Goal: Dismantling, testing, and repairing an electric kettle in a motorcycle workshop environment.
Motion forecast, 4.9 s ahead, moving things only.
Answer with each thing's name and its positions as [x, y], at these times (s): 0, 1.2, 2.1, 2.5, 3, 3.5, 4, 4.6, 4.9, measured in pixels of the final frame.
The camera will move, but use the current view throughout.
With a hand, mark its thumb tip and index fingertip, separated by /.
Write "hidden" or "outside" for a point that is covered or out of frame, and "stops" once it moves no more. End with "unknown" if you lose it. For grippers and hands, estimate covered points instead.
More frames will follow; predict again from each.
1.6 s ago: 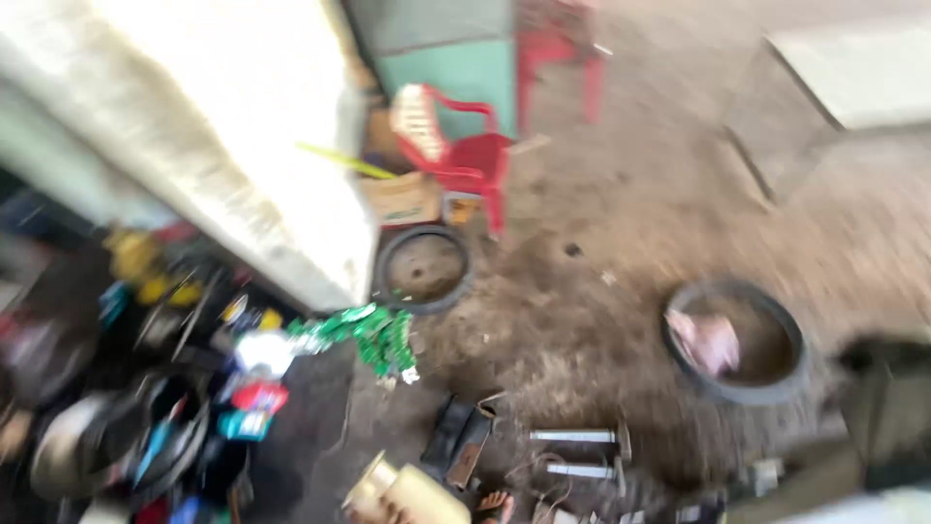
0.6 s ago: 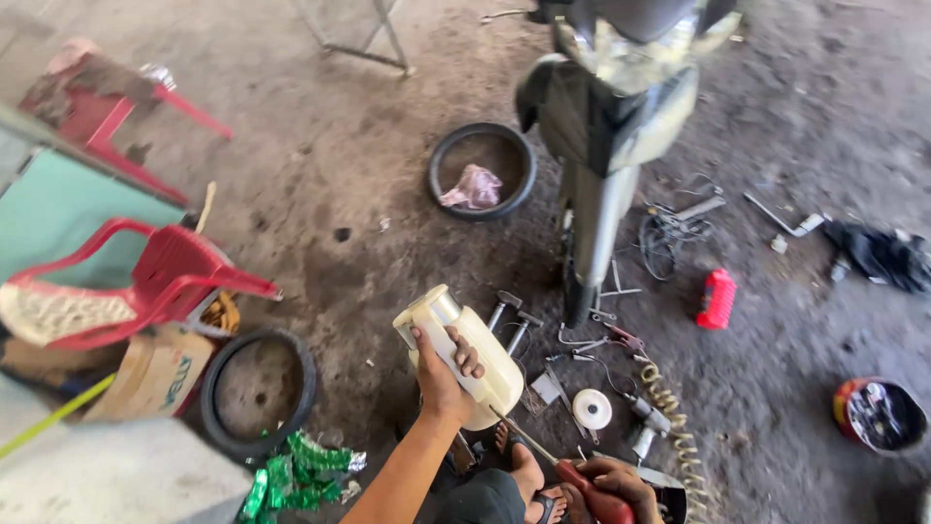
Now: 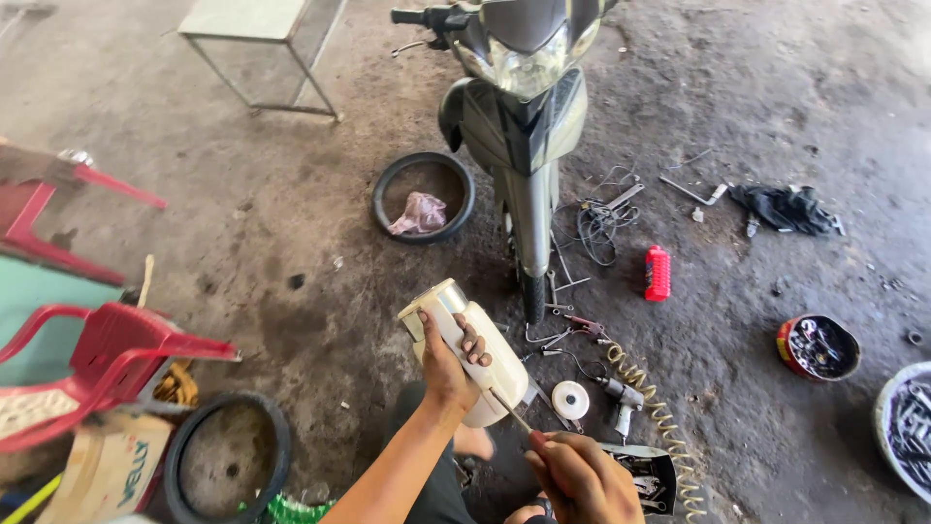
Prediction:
cream electric kettle body: [471, 355] [479, 268] [493, 324] [503, 332] [503, 348] [499, 351] stops
red-handled screwdriver: [541, 442] [481, 319] [510, 324] [506, 331] hidden hidden hidden hidden hidden
kettle lid with cream handle cover: [431, 303] [471, 239] [482, 299] [495, 304] [502, 313] stops
left hand: [417, 312]/[459, 325] [461, 253]/[479, 271] [476, 296]/[490, 306] [486, 299]/[500, 311] [495, 307]/[506, 321] [494, 308]/[504, 322] stops
right hand: [529, 453]/[552, 441] [477, 340]/[474, 326] [512, 336]/[509, 324] [509, 346]/[509, 337] [507, 354]/[513, 345] [511, 355]/[505, 340] [502, 350]/[509, 346] [506, 357]/[502, 346] [504, 352]/[502, 339]

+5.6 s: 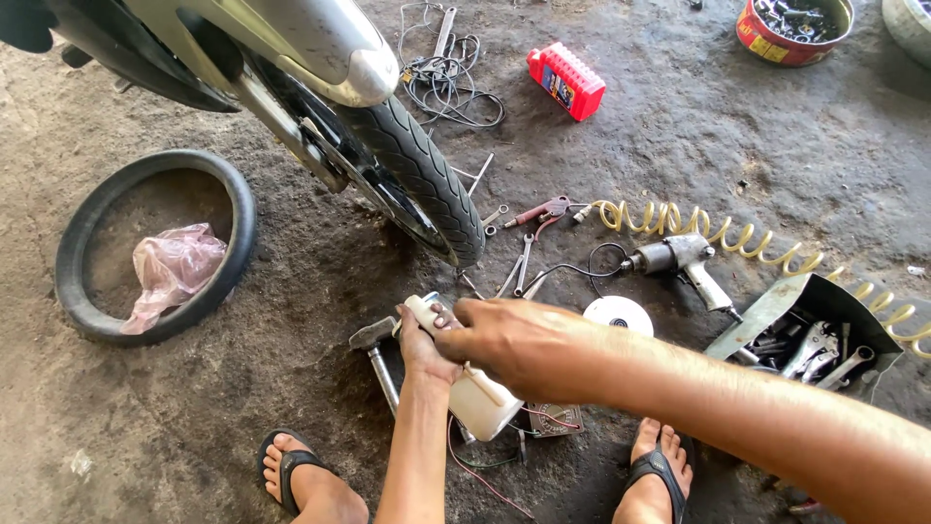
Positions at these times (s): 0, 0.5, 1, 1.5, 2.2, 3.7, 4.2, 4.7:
cream electric kettle body: [473, 384] [473, 382] [471, 382] [470, 385] [470, 382] [480, 378] [482, 378] [484, 366]
red-handled screwdriver: hidden hidden hidden hidden hidden [475, 328] [470, 312] [490, 308]
right hand: [483, 360]/[458, 334] [468, 356]/[470, 324] [465, 369]/[456, 325] [491, 359]/[451, 330] [463, 374]/[451, 329] [467, 359]/[460, 324] [470, 350]/[457, 320] [501, 338]/[507, 331]

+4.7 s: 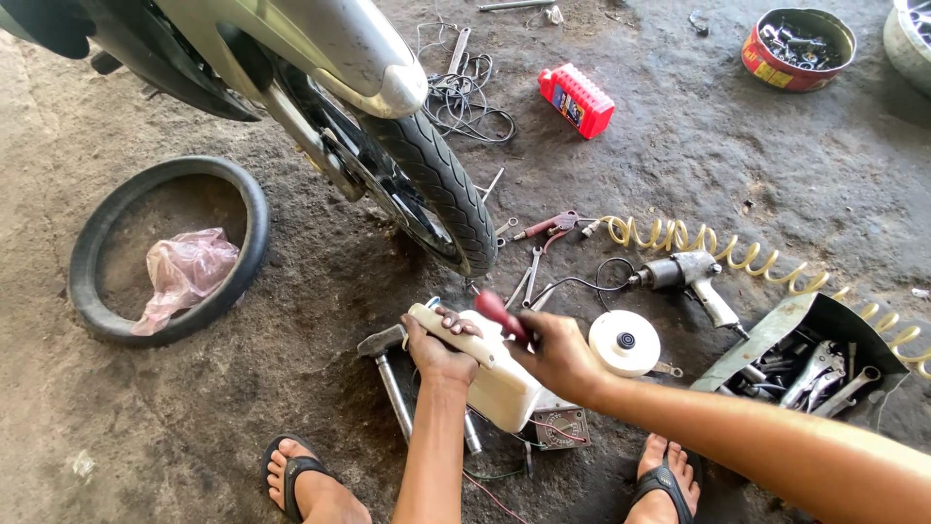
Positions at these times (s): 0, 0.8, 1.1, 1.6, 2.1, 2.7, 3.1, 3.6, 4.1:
cream electric kettle body: [490, 373] [492, 367] [499, 380] [495, 351] [485, 355] [486, 362] [480, 358] [493, 354] [497, 355]
red-handled screwdriver: [499, 314] [498, 389] [482, 354] [490, 342] [494, 343] [497, 323] [498, 318] [477, 289] [470, 313]
kettle lid with cream handle cover: [422, 314] [421, 314] [422, 315] [432, 310] [436, 314] [439, 313] [438, 306] [450, 305] [456, 316]
left hand: [399, 320]/[437, 315] [399, 319]/[440, 314] [401, 324]/[439, 312] [424, 316]/[454, 304] [431, 323]/[464, 308] [442, 330]/[469, 308] [451, 330]/[491, 307] [468, 333]/[490, 308] [481, 331]/[516, 319]
right hand: [510, 344]/[515, 337] [517, 381]/[507, 359] [497, 370]/[496, 342] [513, 366]/[519, 336] [517, 372]/[525, 342] [508, 357]/[521, 335] [508, 350]/[518, 323] [484, 323]/[508, 306] [469, 348]/[479, 349]

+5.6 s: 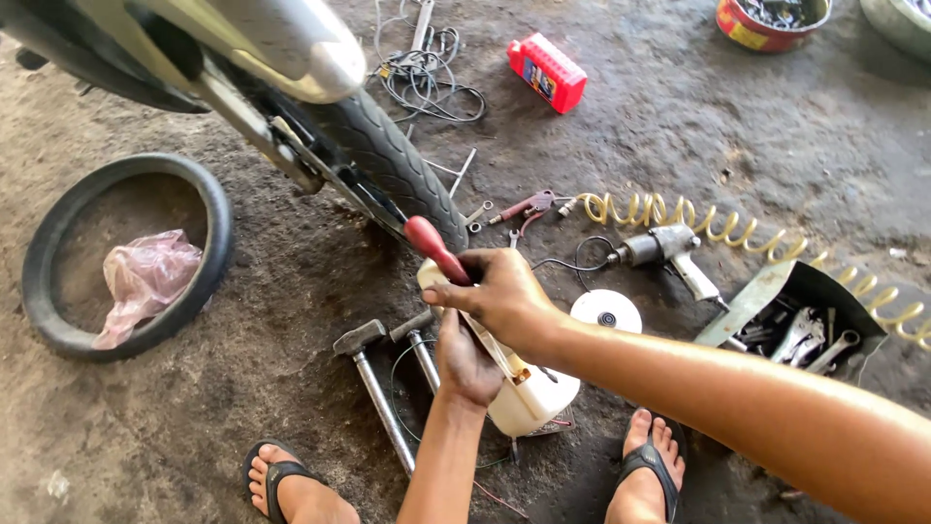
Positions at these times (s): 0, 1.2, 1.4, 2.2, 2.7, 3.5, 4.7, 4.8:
cream electric kettle body: [515, 371] [469, 308] [442, 301] [421, 322] [380, 326] [383, 328] [381, 322] [394, 313]
red-handled screwdriver: [435, 250] [487, 245] [537, 280] [529, 335] [509, 347] [502, 379] [498, 400] [491, 380]
kettle lid with cream handle cover: [435, 279] [324, 321] [293, 337] [270, 321] [234, 318] [292, 315] [273, 308] [287, 299]
left hand: [448, 294]/[482, 272] [345, 312]/[406, 312] [320, 324]/[381, 318] [307, 318]/[364, 311] [278, 311]/[324, 307] [290, 304]/[329, 308] [282, 292]/[326, 302] [299, 287]/[340, 295]
right hand: [425, 297]/[437, 277] [496, 266]/[503, 265] [529, 292]/[539, 301] [520, 348]/[522, 344] [507, 369]/[507, 345] [497, 396]/[496, 382] [498, 415]/[484, 405] [500, 394]/[469, 371]

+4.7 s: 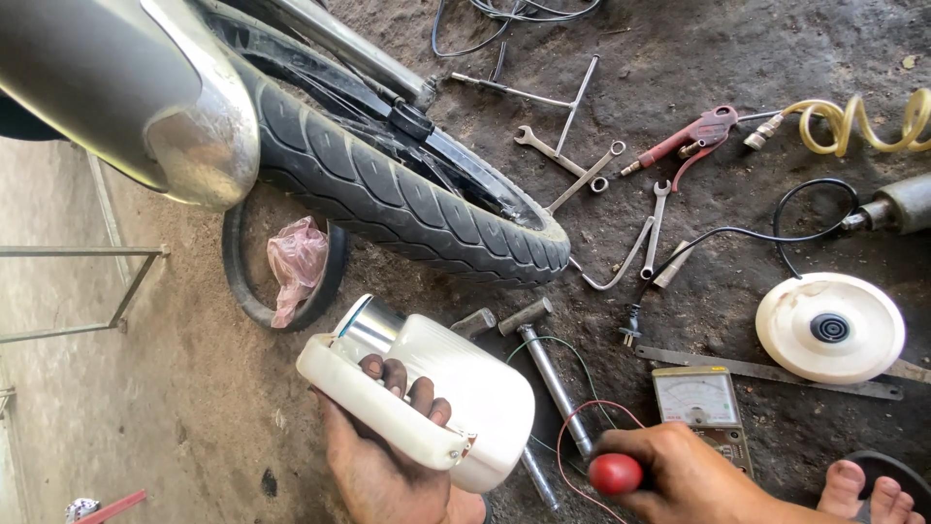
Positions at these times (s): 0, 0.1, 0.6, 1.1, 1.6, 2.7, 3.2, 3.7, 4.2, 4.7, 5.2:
cream electric kettle body: [441, 393] [452, 389] [507, 376] [522, 381] [519, 385] [524, 377] [541, 392] [621, 373] [665, 368] [654, 347] [692, 347]
red-handled screwdriver: [615, 473] [591, 487] [563, 488] [591, 480] [601, 479] [630, 394] [634, 407] [684, 406] [773, 415] [849, 373] [812, 308]
kettle lid with cream handle cover: [332, 367] [341, 361] [416, 346] [451, 331] [465, 321] [498, 279] [490, 275] [501, 278] stops
left hand: [312, 384]/[373, 373] [325, 380]/[381, 372] [388, 374]/[442, 362] [424, 377]/[476, 351] [431, 375]/[483, 346] [471, 387]/[544, 333] [510, 463]/[556, 404] outside/[678, 489] [649, 437]/[715, 418] [663, 476]/[705, 461] [690, 511]/[707, 464]
right hand: [614, 499]/[596, 476] [604, 509]/[557, 472] [567, 487]/[536, 436] [591, 484]/[562, 433] [606, 487]/[574, 440] [595, 413]/[603, 380] [581, 426]/[581, 392] [632, 420]/[640, 390] [716, 427]/[733, 413] [774, 372]/[793, 348] [768, 331]/[759, 275]

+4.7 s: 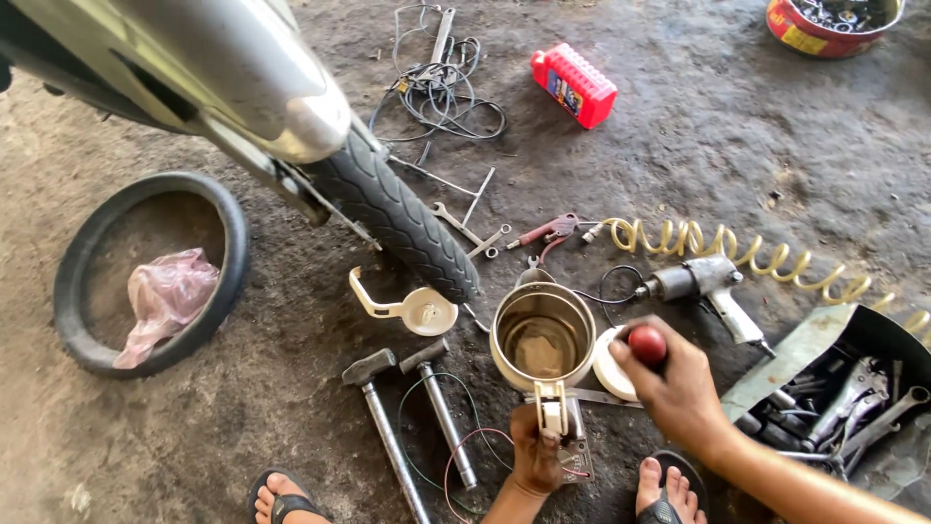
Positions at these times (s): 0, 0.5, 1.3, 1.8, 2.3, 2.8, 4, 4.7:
cream electric kettle body: [543, 346] [568, 337] [573, 327] [568, 347] [561, 379] [552, 374] [533, 355] [538, 349]
red-handled screwdriver: [647, 345] [629, 310] [663, 321] [601, 272] [582, 276] [583, 275] [608, 438] [614, 443]
left hand: [551, 431]/[573, 435] [571, 441]/[576, 428] [612, 435]/[598, 400] [578, 362]/[604, 393] [557, 346]/[585, 373] [552, 346]/[582, 375] [515, 357]/[557, 349] [526, 360]/[577, 359]
right hand: [613, 348]/[621, 336] [609, 324]/[602, 293] [627, 319]/[618, 279] [585, 292]/[583, 288] [564, 296]/[569, 303] [556, 283]/[573, 308] [590, 431]/[587, 389] [593, 436]/[592, 401]

